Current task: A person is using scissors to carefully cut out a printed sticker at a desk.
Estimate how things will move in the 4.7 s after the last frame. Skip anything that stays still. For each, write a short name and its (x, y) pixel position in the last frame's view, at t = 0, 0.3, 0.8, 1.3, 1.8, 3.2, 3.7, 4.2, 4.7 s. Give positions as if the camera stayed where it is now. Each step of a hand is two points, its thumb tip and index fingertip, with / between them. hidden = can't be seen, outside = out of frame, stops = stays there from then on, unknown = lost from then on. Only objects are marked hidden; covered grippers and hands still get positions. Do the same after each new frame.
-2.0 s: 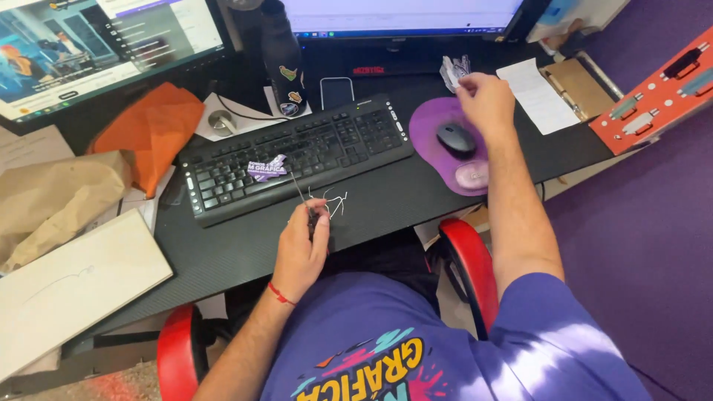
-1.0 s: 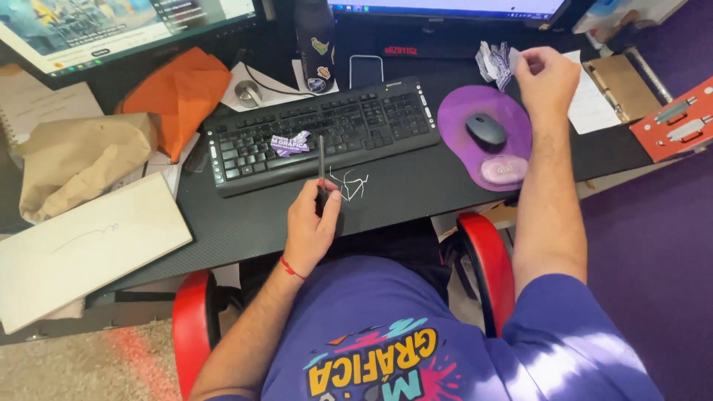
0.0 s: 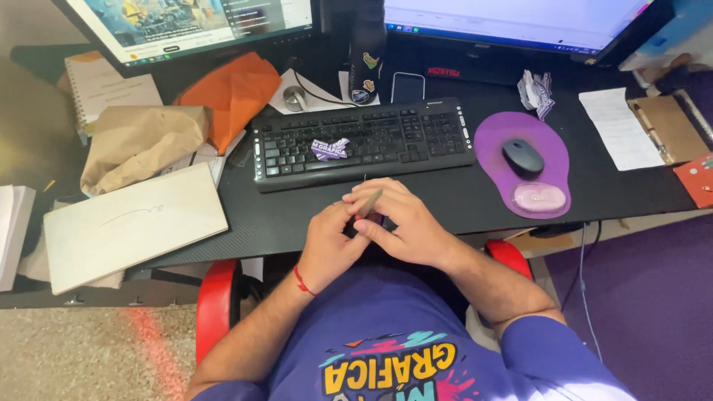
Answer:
red and black scissors: (363, 214) (370, 218) (377, 217) (387, 200) (403, 209) (401, 271) (402, 238) (375, 199) (377, 201)
purple printed sticker: (439, 187) (385, 229) (386, 255) (386, 225) (337, 188) (334, 193) (336, 196) (338, 189) (346, 194)
left hand: (374, 220)/(365, 222) (374, 234)/(368, 232) (394, 245)/(390, 239) (388, 234)/(377, 206) (334, 189)/(336, 185) (343, 197)/(341, 189) (343, 201)/(338, 190) (346, 187)/(337, 186) (352, 191)/(345, 190)
right hand: (356, 221)/(351, 213) (363, 222)/(364, 218) (372, 225)/(368, 221) (394, 193)/(395, 190) (403, 195)/(401, 193) (386, 286)/(380, 276) (405, 286)/(381, 245) (371, 250)/(351, 203) (376, 249)/(356, 207)

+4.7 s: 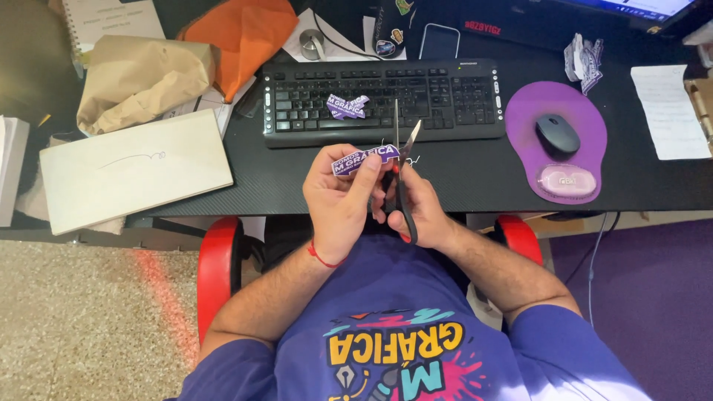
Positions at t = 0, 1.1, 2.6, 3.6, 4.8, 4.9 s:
purple printed sticker: (365, 159) (367, 156) (361, 149) (367, 148) (367, 138) (367, 138)
left hand: (373, 157)/(364, 155) (371, 160)/(355, 147) (369, 159)/(348, 133) (386, 158)/(389, 162) (383, 156)/(382, 158) (382, 156)/(381, 160)
right hand: (391, 223)/(373, 175) (396, 232)/(376, 185) (388, 228)/(382, 193) (393, 224)/(378, 186) (391, 225)/(381, 192) (389, 224)/(381, 192)

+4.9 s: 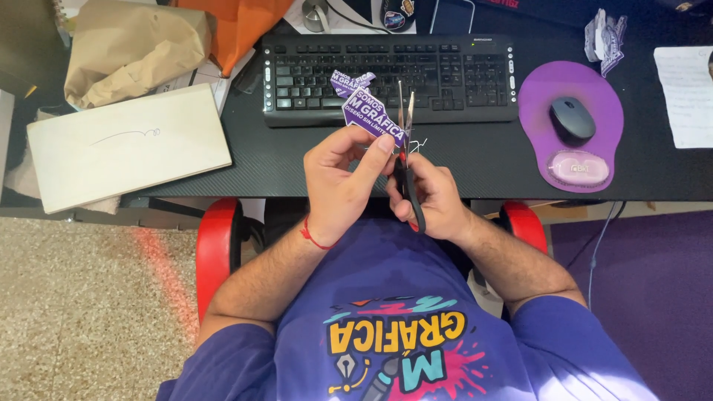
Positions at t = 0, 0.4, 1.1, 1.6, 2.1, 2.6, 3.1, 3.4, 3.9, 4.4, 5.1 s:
red and black scissors: (403, 156) (402, 159) (403, 169) (408, 166) (409, 170) (409, 169) (414, 167) (412, 167) (410, 172) (410, 170) (421, 169)
purple printed sticker: (374, 118) (375, 111) (385, 112) (407, 108) (424, 118) (427, 118) (424, 115) (427, 118) (432, 125) (434, 122) (400, 121)
left hand: (390, 138)/(389, 142) (391, 138)/(393, 142) (391, 139)/(384, 150) (398, 147)/(395, 147) (395, 148)/(391, 156) (399, 148)/(397, 159) (402, 148)/(403, 158) (403, 151)/(402, 160) (397, 153)/(391, 165) (397, 153)/(397, 161) (407, 154)/(401, 165)
right hand: (396, 211)/(387, 176) (395, 215)/(386, 180) (400, 224)/(389, 186) (401, 225)/(391, 186) (413, 236)/(393, 192) (412, 234)/(398, 193) (410, 232)/(397, 191) (413, 234)/(397, 191) (419, 237)/(402, 200) (420, 232)/(401, 199) (426, 232)/(394, 188)

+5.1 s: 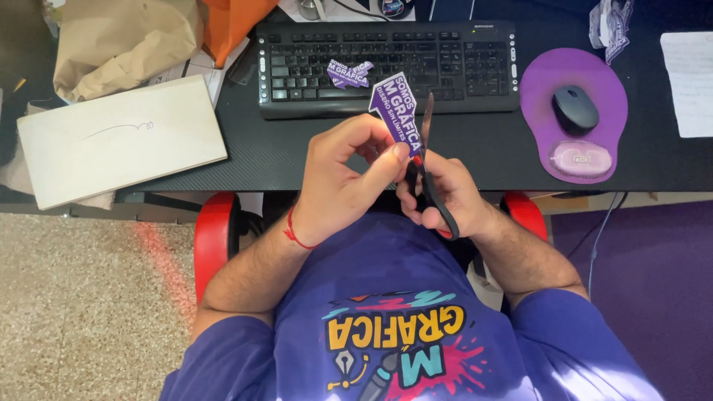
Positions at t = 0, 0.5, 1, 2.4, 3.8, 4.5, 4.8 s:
purple printed sticker: (398, 113) (395, 125) (397, 122) (413, 119) (417, 122) (409, 128) (405, 130)

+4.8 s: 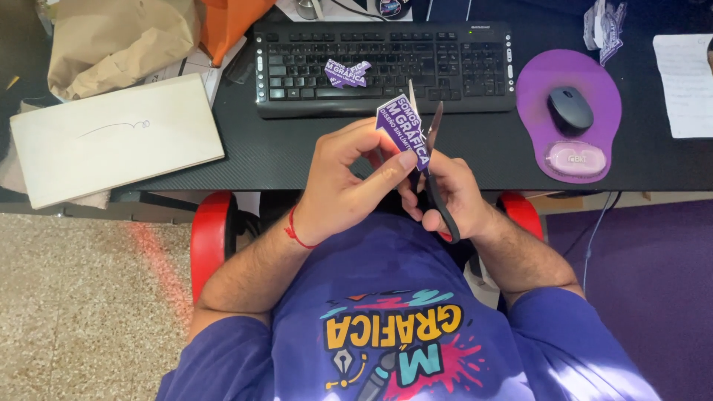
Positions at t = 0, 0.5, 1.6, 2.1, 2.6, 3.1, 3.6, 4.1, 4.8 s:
purple printed sticker: (404, 130) (408, 130) (405, 127) (405, 125) (408, 136) (413, 144) (413, 147) (414, 149) (414, 140)
left hand: (415, 156)/(403, 167) (413, 154)/(396, 166) (407, 152)/(392, 172) (411, 162)/(392, 155) (413, 138)/(398, 159) (419, 145)/(398, 167) (415, 149)/(395, 168) (420, 154)/(401, 172) (410, 143)/(397, 158)
right hand: (429, 234)/(398, 181) (426, 233)/(398, 182) (414, 228)/(404, 188) (415, 227)/(406, 192) (435, 237)/(401, 185) (434, 237)/(401, 187) (431, 234)/(402, 186) (429, 232)/(405, 185) (423, 232)/(404, 187)

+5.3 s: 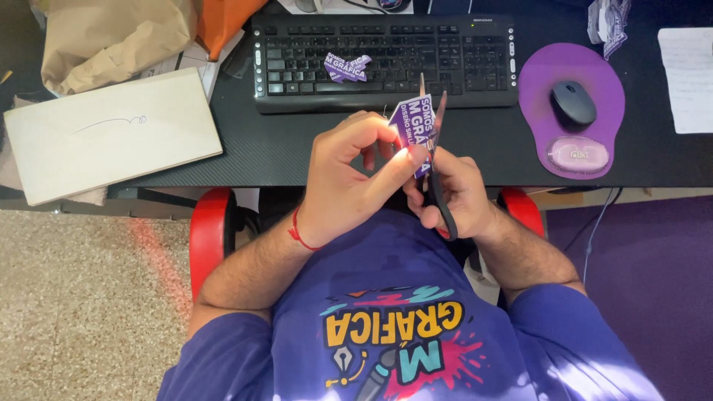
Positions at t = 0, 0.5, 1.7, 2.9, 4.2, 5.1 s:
left hand: (418, 148)/(400, 155) (413, 137)/(404, 155) (415, 136)/(403, 156) (413, 143)/(402, 156) (412, 137)/(413, 156) (408, 134)/(399, 148)

